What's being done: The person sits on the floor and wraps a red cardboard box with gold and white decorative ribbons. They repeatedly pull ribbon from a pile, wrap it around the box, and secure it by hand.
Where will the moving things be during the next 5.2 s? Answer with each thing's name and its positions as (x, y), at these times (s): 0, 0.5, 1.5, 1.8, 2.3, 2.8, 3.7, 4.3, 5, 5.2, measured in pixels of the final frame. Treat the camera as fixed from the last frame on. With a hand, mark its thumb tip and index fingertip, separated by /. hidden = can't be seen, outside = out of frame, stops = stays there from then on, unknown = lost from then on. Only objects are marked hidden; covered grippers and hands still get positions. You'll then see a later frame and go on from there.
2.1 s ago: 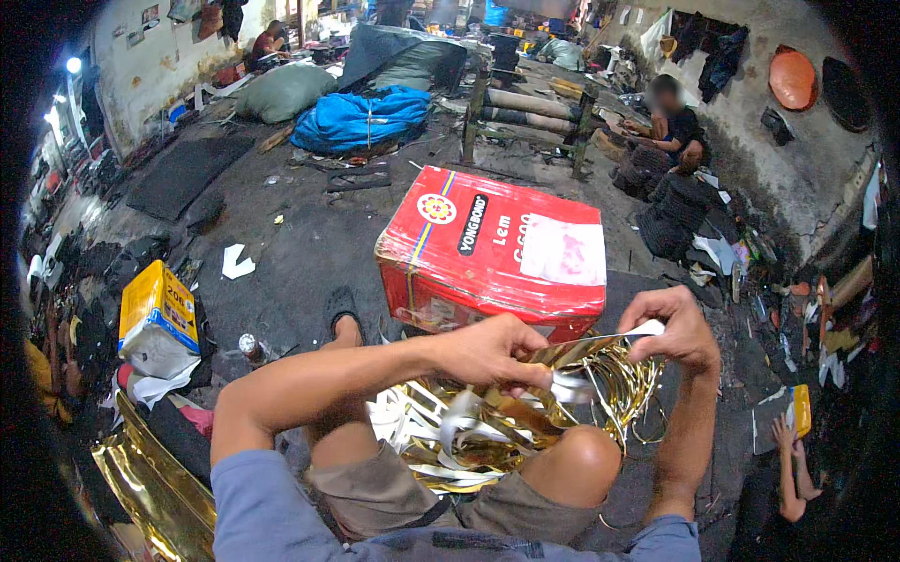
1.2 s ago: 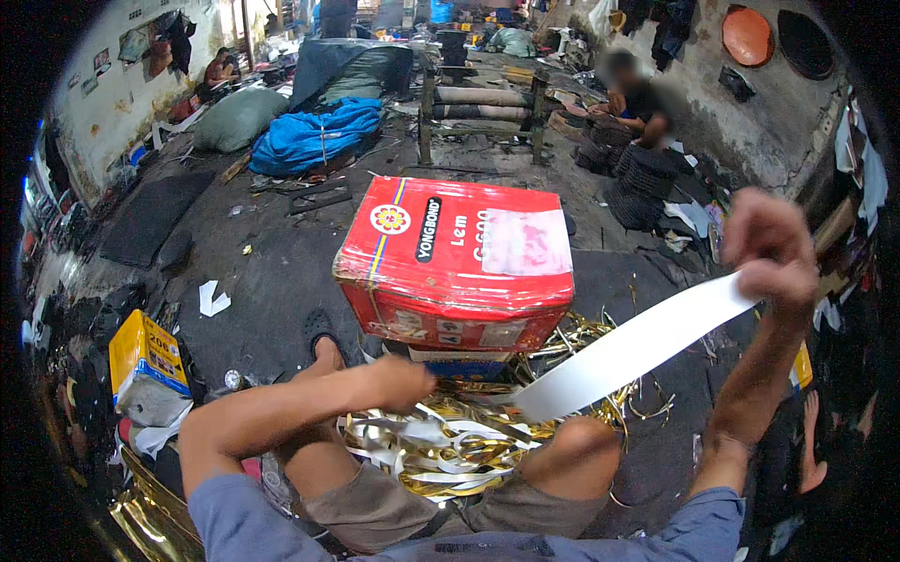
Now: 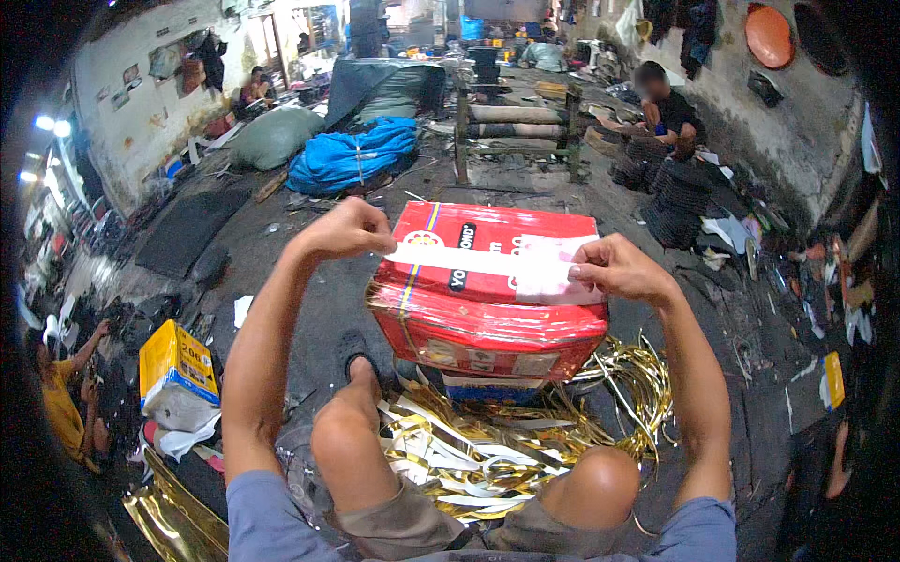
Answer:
gold and white ribbon strip: (478, 260) (461, 269) (462, 259) (468, 254) (461, 253) (472, 261) (473, 272) (570, 277) (571, 327) (573, 332)
left hand: (392, 252)/(382, 246) (582, 278)/(581, 261) (585, 284)/(580, 276) (588, 279)/(583, 275) (588, 276)/(585, 271) (609, 275)/(606, 274) (589, 274)/(589, 273) (577, 272)/(576, 275) (583, 275)/(592, 273) (582, 279)/(595, 273)
right hand: (569, 276)/(570, 279) (593, 275)/(599, 264) (599, 286)/(598, 276) (604, 279)/(606, 274) (606, 263)/(615, 270) (623, 270)/(610, 270) (589, 282)/(584, 290) (565, 349)/(562, 357) (571, 391)/(576, 393) (580, 393)/(584, 395)

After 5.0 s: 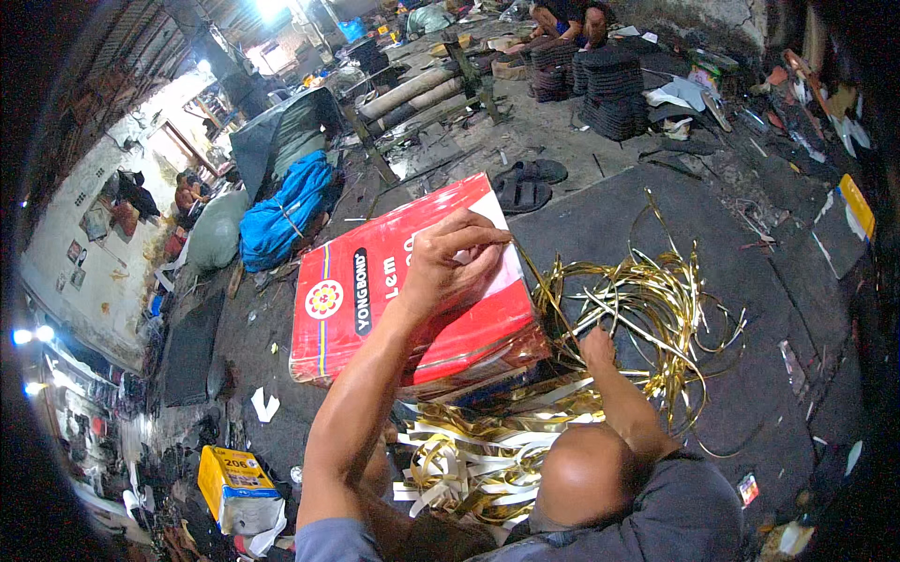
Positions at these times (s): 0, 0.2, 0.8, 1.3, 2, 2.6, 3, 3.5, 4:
gold and white ribbon strip: (541, 285) (546, 290) (605, 304) hidden hidden hidden hidden hidden hidden
gold and white ribbon strip: hidden hidden hidden (619, 375) (496, 394) (395, 302) (375, 306) (375, 302) (386, 300)
left hand: (496, 246)/(504, 238) (496, 251)/(506, 238) (507, 264)/(513, 226) (508, 264)/(510, 217) (478, 432)/(470, 402) (310, 292)/(302, 261) (487, 262)/(481, 253) (491, 265)/(486, 258) (486, 259)/(481, 256)
right hand: (586, 338)/(593, 337) (596, 336)/(602, 335) (628, 334)/(635, 332) (574, 395)/(580, 388) (507, 417)/(502, 385) (477, 260)/(477, 242) (498, 259)/(501, 243) (508, 264)/(508, 248) (504, 244)/(508, 237)

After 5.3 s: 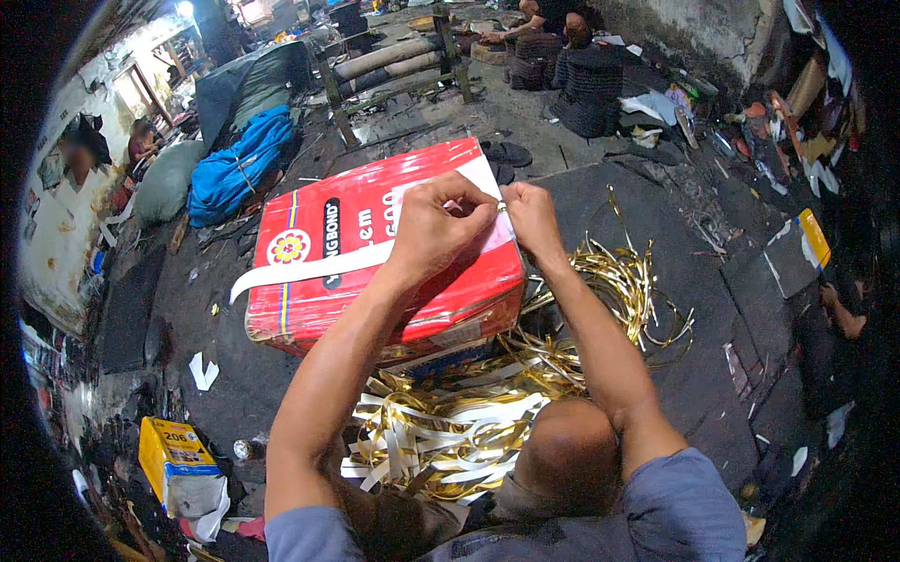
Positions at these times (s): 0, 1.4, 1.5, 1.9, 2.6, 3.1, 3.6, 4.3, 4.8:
gold and white ribbon strip: (363, 257) (506, 259) (503, 261) (515, 257) (525, 307) hidden hidden hidden hidden
gold and white ribbon strip: hidden hidden hidden hidden hidden hidden (455, 415) (346, 254) (341, 250)
left hand: (489, 208)/(488, 208) (488, 204)/(487, 207) (487, 208)/(490, 204) (480, 222)/(494, 208) (505, 254)/(515, 211) (474, 435)/(468, 426) (455, 421)/(447, 402) (269, 251)/(264, 239) (468, 212)/(461, 200)
right hand: (499, 184)/(502, 202) (530, 322)/(534, 323) (531, 323)/(535, 325) (536, 322)/(539, 325) (559, 324)/(563, 325) (642, 305)/(642, 305) (508, 405)/(478, 346) (456, 217)/(462, 220) (479, 209)/(485, 196)

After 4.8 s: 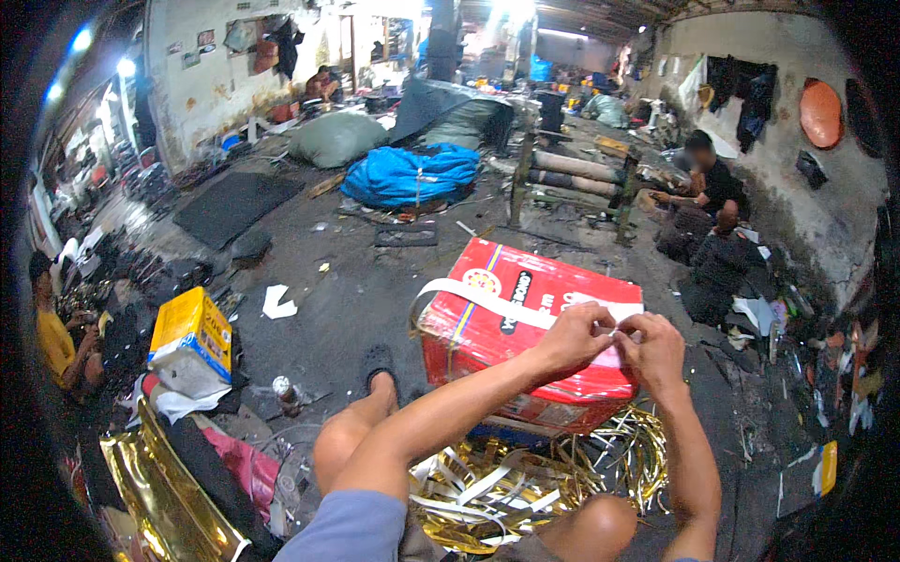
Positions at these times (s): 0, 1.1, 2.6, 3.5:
gold and white ribbon strip: (506, 308) (506, 316) (510, 330) (508, 327)
left hand: (611, 335)/(609, 325) (618, 349)/(615, 346) (638, 351)/(631, 350) (638, 345)/(632, 344)
right hand: (617, 338)/(625, 331) (635, 356)/(636, 345) (650, 352)/(647, 366) (640, 346)/(630, 349)

